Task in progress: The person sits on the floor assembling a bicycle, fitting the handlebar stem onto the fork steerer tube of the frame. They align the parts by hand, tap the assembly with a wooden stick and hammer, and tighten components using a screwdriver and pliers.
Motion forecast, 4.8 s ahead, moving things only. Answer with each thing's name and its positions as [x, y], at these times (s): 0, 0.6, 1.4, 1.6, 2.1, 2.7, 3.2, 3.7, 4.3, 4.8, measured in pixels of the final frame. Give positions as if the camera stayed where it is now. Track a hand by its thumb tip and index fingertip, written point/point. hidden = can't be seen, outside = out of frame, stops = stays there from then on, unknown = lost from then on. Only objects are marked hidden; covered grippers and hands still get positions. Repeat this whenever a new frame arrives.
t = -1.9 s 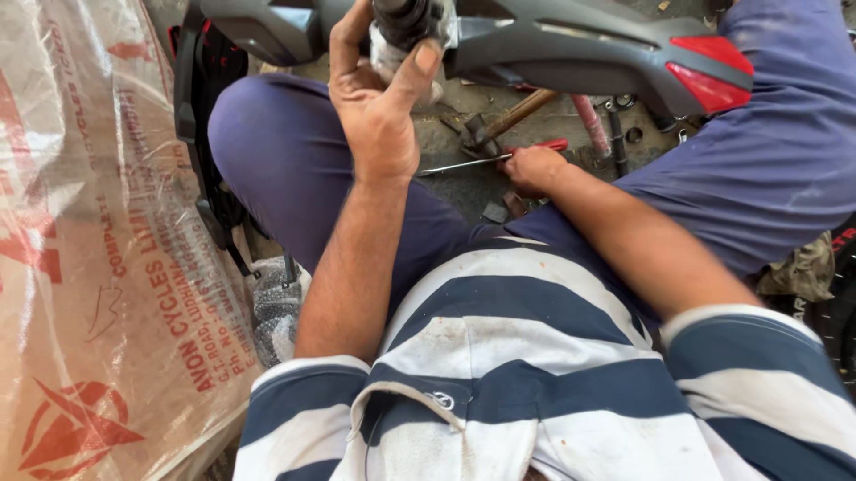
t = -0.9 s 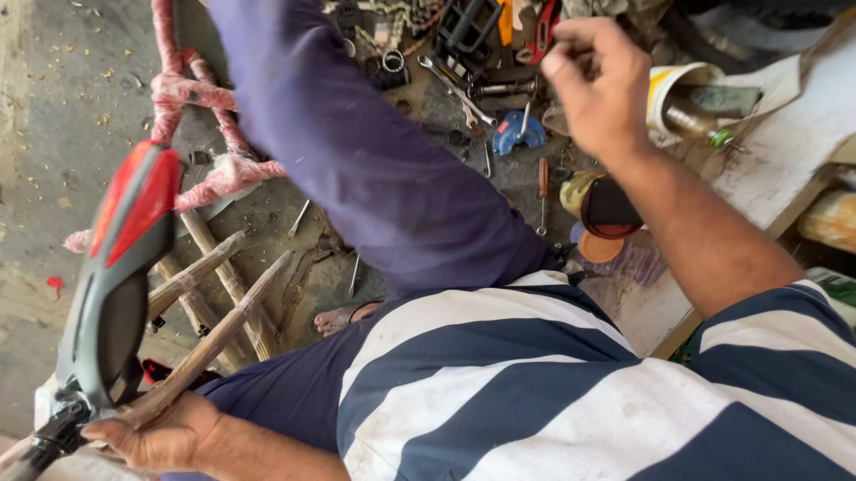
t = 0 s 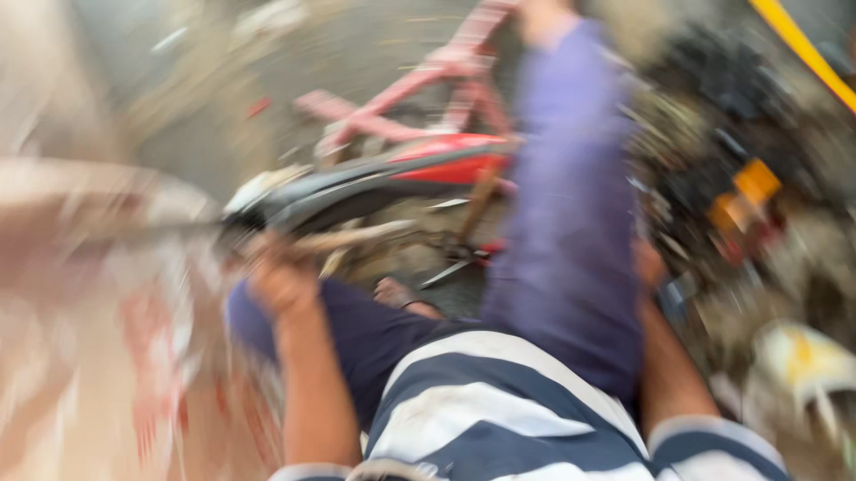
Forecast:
bicycle fork with grey and red mudguard: [254, 220] [288, 217] stops
silver open-ended wrench: hidden hidden [274, 218] [261, 247] [319, 219] [278, 230] [275, 236] hidden hidden [317, 222]
left hand: [257, 232]/[246, 215] [294, 234]/[267, 207] [310, 239]/[285, 205] [311, 241]/[282, 208] [309, 242]/[280, 210] [308, 239]/[277, 209] [302, 241]/[274, 211] [307, 241]/[279, 208] stops
right hand: [621, 240]/[618, 238] [645, 246]/[642, 233] [266, 225]/[242, 195] [262, 244]/[222, 235] [264, 172]/[256, 156] [266, 232]/[224, 213] [267, 235]/[232, 218] [287, 140]/[290, 127] [275, 156]/[265, 132] [254, 167]/[245, 151]

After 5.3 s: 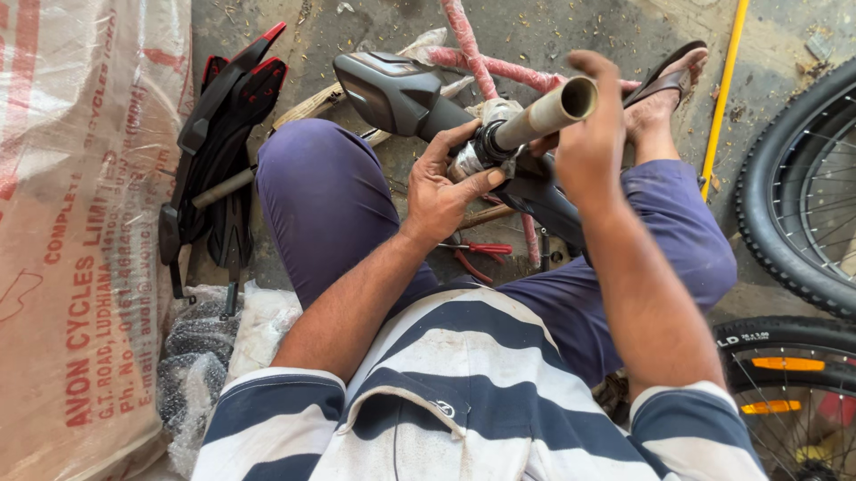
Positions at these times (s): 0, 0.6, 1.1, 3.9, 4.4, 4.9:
bicycle fork with grey and red mudguard: [490, 144] [485, 152] [486, 138] [499, 166] [500, 166] [513, 168]
red-handled screwdriver: [464, 247] [464, 247] [465, 247] hidden hidden [408, 63]
silver open-ended wrench: hidden hidden hidden [717, 73] [710, 77] [729, 150]
right hand: [568, 101]/[571, 59] [558, 99]/[552, 63] [484, 271]/[469, 245] [631, 65]/[643, 61] [640, 70]/[650, 61] [718, 119]/[734, 114]

